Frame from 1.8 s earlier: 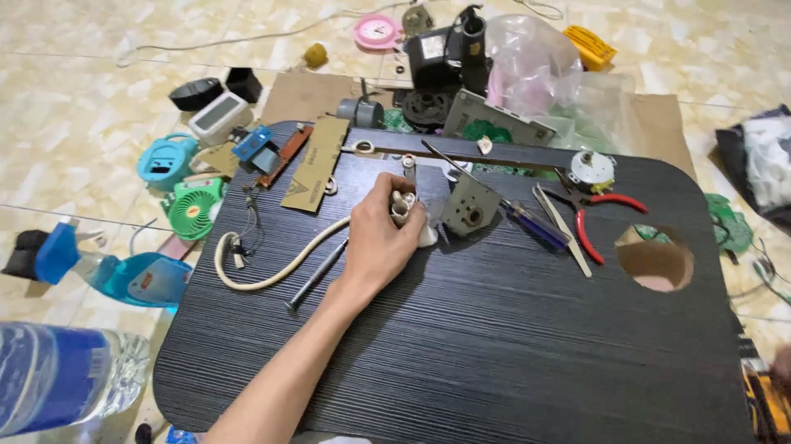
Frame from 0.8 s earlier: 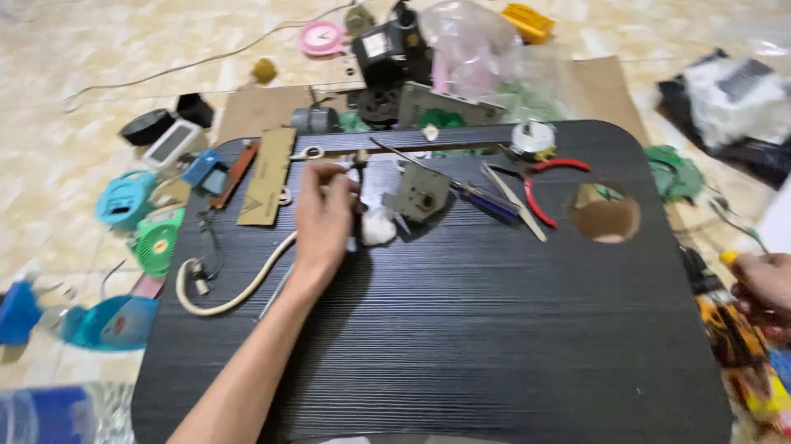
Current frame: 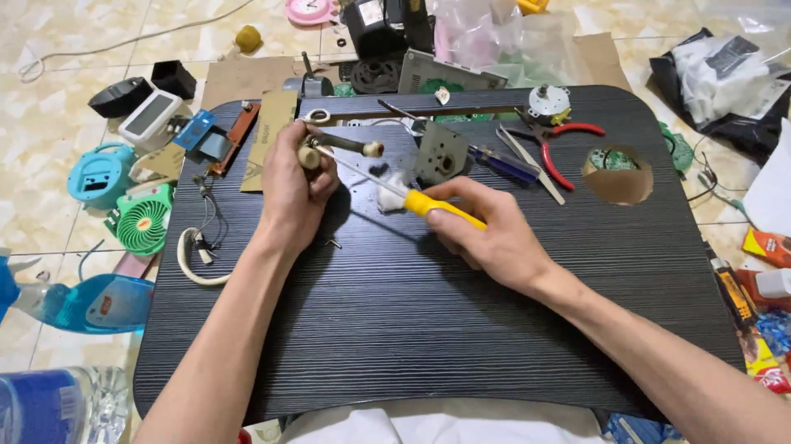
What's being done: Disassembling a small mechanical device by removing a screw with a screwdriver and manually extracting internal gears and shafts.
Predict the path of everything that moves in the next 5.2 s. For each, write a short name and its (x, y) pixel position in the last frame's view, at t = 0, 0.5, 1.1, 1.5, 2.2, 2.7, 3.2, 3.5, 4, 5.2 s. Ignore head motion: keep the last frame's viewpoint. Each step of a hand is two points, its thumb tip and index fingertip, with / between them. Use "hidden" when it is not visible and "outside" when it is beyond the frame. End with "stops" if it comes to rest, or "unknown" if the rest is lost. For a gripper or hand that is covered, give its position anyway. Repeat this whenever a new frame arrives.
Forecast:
beige plastic crank gear with shaft: (309, 155) (301, 158) (311, 160) (319, 166) (318, 166) (323, 168) (322, 165) (328, 173) (323, 169) (335, 173)
left hand: (299, 118)/(311, 130) (284, 119)/(303, 131) (296, 123)/(305, 134) (294, 118)/(306, 133) (298, 123)/(308, 140) (294, 118)/(311, 136) (299, 117)/(314, 123) (299, 129)/(318, 141) (293, 129)/(291, 125) (302, 128)/(315, 133)
right hand: (433, 216)/(423, 195) (431, 198)/(418, 191) (420, 213)/(415, 194) (421, 216)/(421, 190) (413, 222)/(413, 195) (418, 217)/(413, 191) (438, 213)/(418, 187) (424, 227)/(411, 191) (435, 209)/(418, 180) (438, 211)/(421, 183)

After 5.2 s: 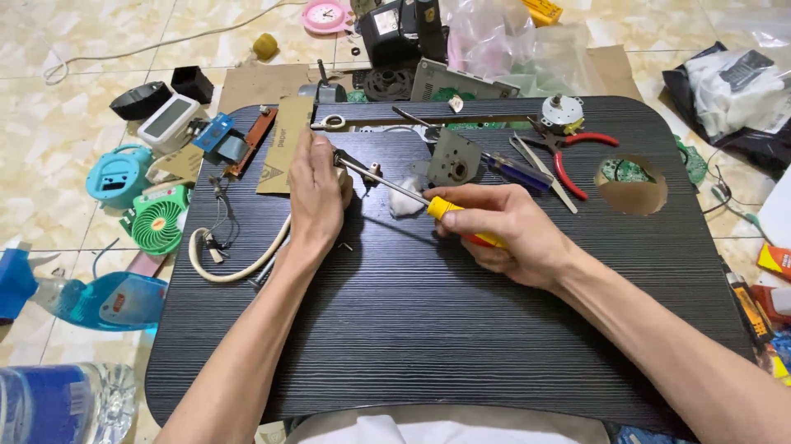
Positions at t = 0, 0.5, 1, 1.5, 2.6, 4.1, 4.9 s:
metal link arm with plastic bushing: (355, 163) (353, 163) (347, 164) (349, 166) (351, 168) (346, 170) (346, 176)
beige plastic crank gear with shaft: (344, 180) (343, 180) (335, 177) (334, 174) (337, 175) (329, 174) (331, 179)
left hand: (314, 136)/(326, 142) (310, 134)/(304, 127) (308, 138)/(302, 134) (307, 135)/(310, 138) (314, 138)/(334, 157) (305, 137)/(299, 133) (308, 137)/(304, 131)
right hand: (445, 218)/(429, 191) (440, 222)/(420, 194) (445, 203)/(432, 208) (453, 209)/(435, 186) (448, 218)/(430, 188) (452, 204)/(452, 193) (448, 223)/(447, 199)

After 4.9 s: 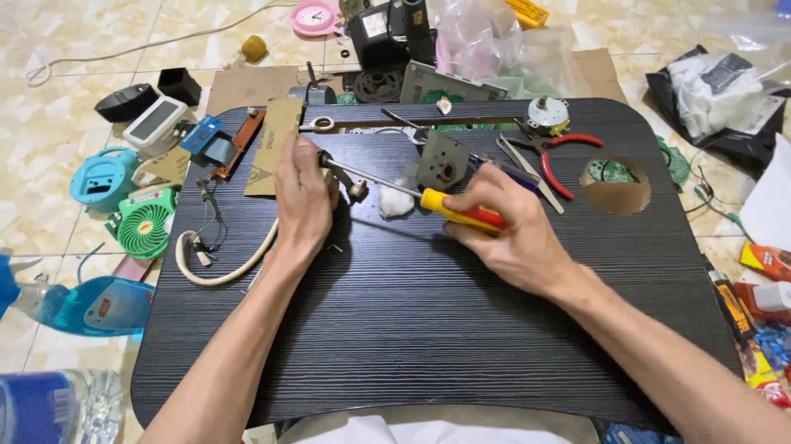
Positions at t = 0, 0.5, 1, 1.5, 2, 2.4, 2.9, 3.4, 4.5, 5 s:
yellow and red screwdriver: (429, 199) (432, 195) (434, 184) (437, 174) (436, 186) (433, 189) (433, 195) (440, 197) (439, 206) (378, 182)
beige plastic crank gear with shaft: (328, 178) (327, 174) (326, 173) (325, 175) (323, 171) (324, 172) (324, 171) (315, 171) hidden (285, 171)
left hand: (305, 136)/(301, 130) (291, 135)/(295, 129) (301, 137)/(296, 134) (296, 138)/(309, 150) (295, 138)/(296, 135) (285, 137)/(304, 139) (295, 135)/(318, 149) (290, 132)/(297, 140) (322, 156)/(329, 147) (303, 177)/(280, 141)
right hand: (444, 222)/(444, 199) (461, 190)/(451, 193) (514, 138)/(467, 181) (483, 164)/(477, 146) (474, 199)/(476, 178) (467, 221)/(471, 186) (466, 219)/(460, 181) (451, 224)/(452, 184) (458, 208)/(449, 198) (388, 203)/(380, 175)

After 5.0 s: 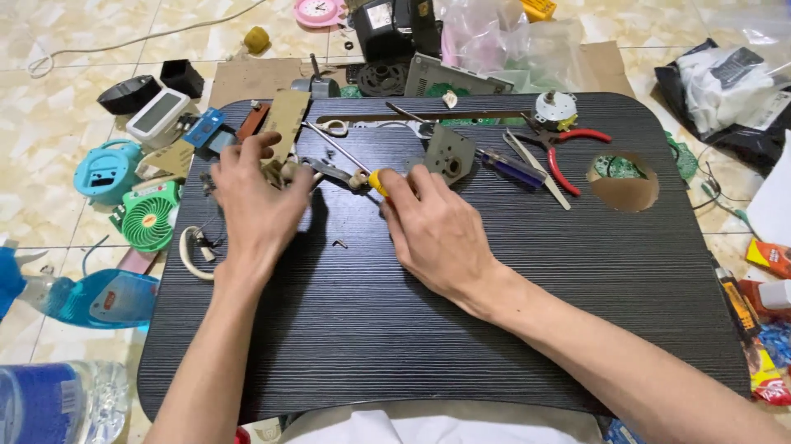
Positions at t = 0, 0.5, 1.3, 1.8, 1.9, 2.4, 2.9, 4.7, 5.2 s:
yellow and red screwdriver: (378, 181) (373, 181) (359, 171) hidden hidden hidden (328, 207) stops
metal link arm with plastic bushing: (331, 171) (331, 171) (319, 169) (318, 188) (320, 183) (320, 159) (374, 165) (416, 169) (404, 169)
beige plastic crank gear with shaft: (285, 171) (272, 158) (273, 143) (282, 155) (288, 153) (277, 134) (295, 148) (302, 144) (302, 144)
left hand: (303, 177)/(280, 141) (290, 166)/(253, 132) (243, 139)/(262, 144) (254, 138)/(275, 164) (264, 140)/(273, 160) (264, 145)/(256, 130) (288, 149)/(278, 130) (416, 189)/(427, 200) (411, 186)/(422, 192)
right hand: (388, 203)/(380, 174) (383, 205)/(369, 179) (350, 196)/(331, 185) (334, 192)/(320, 186) (331, 195)/(319, 189) (347, 185)/(329, 180) (387, 197)/(375, 179) unknown

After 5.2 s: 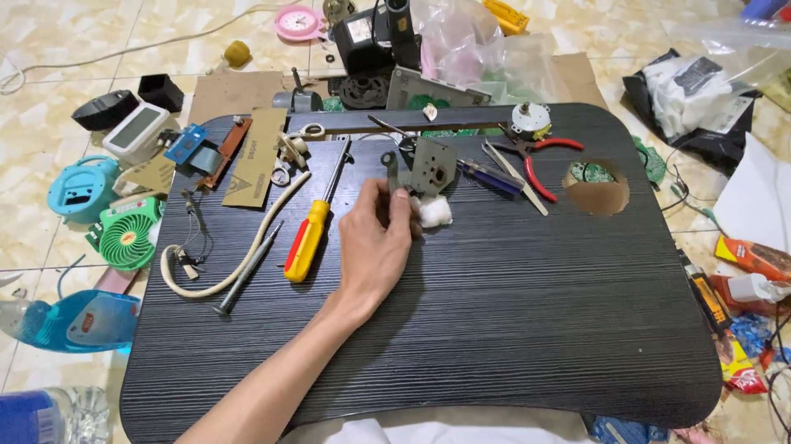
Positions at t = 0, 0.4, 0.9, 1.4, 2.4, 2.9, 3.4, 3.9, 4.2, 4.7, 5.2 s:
metal link arm with plastic bushing: (393, 176) (379, 166) (381, 139) (375, 173) (380, 176) (382, 178) (385, 169) (388, 160) (390, 154) (417, 150) (420, 156)
gray metal gearbox bracket: (431, 166) (431, 166) (431, 166) (419, 162) (315, 157) stops
white cotton wad: (434, 212) (434, 212) (434, 212) (430, 213) (438, 179) (440, 172) (414, 165) (421, 174) (405, 183) (422, 178) (417, 186)
blue-handled screwdriver: (468, 166) (468, 166) (468, 166) (468, 166) (468, 166) (468, 166) (468, 166) (468, 166) (471, 165) (497, 148) (531, 155)
left hand: (401, 193)/(411, 199) (385, 175)/(392, 174) (381, 158)/(374, 114) (413, 165)/(405, 165) (320, 167)/(276, 135) (403, 178)/(407, 165) (411, 180)/(407, 164) (414, 185)/(416, 180) (394, 177)/(400, 178) (413, 180)/(418, 181) (406, 184)/(411, 189)

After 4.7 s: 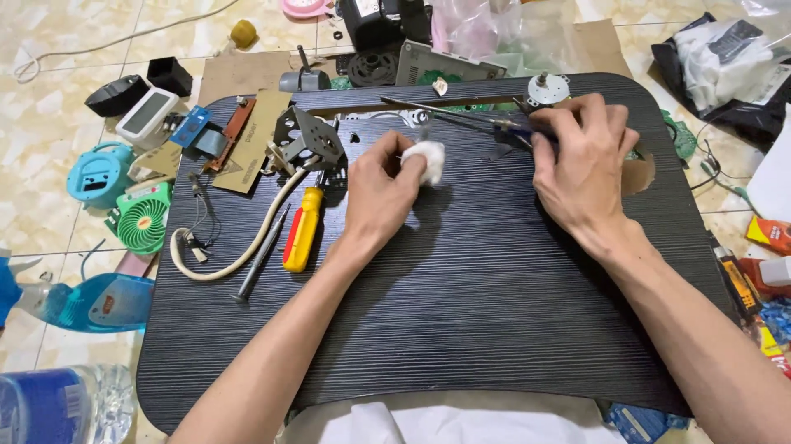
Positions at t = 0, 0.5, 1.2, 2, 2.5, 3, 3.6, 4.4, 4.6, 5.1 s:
metal link arm with plastic bushing: (421, 131) (425, 137) (444, 143) (459, 143) (448, 128) (453, 122) (410, 129) (436, 118) stops
white cotton wad: (426, 160) (421, 169) (425, 173) (431, 180) (424, 177) (428, 178) (434, 165) (445, 157) stops
blue-handled screwdriver: (507, 126) (544, 132) stops
left hand: (418, 163)/(423, 163) (411, 167)/(416, 172) (428, 168)/(432, 173) (432, 144)/(454, 158) (421, 131)/(441, 151) (434, 147)/(448, 137) (438, 141)/(440, 139) (439, 125)/(455, 146) (438, 128)/(454, 147) (435, 125)/(454, 130)
right hand: (536, 133)/(536, 120) (502, 165)/(503, 157) (468, 150)/(451, 142) (477, 121)/(480, 138) (475, 146)/(467, 134) (470, 142)/(466, 122) (468, 147)/(462, 132) (463, 149)/(462, 130) (463, 149)/(466, 134) (469, 139)/(462, 134)

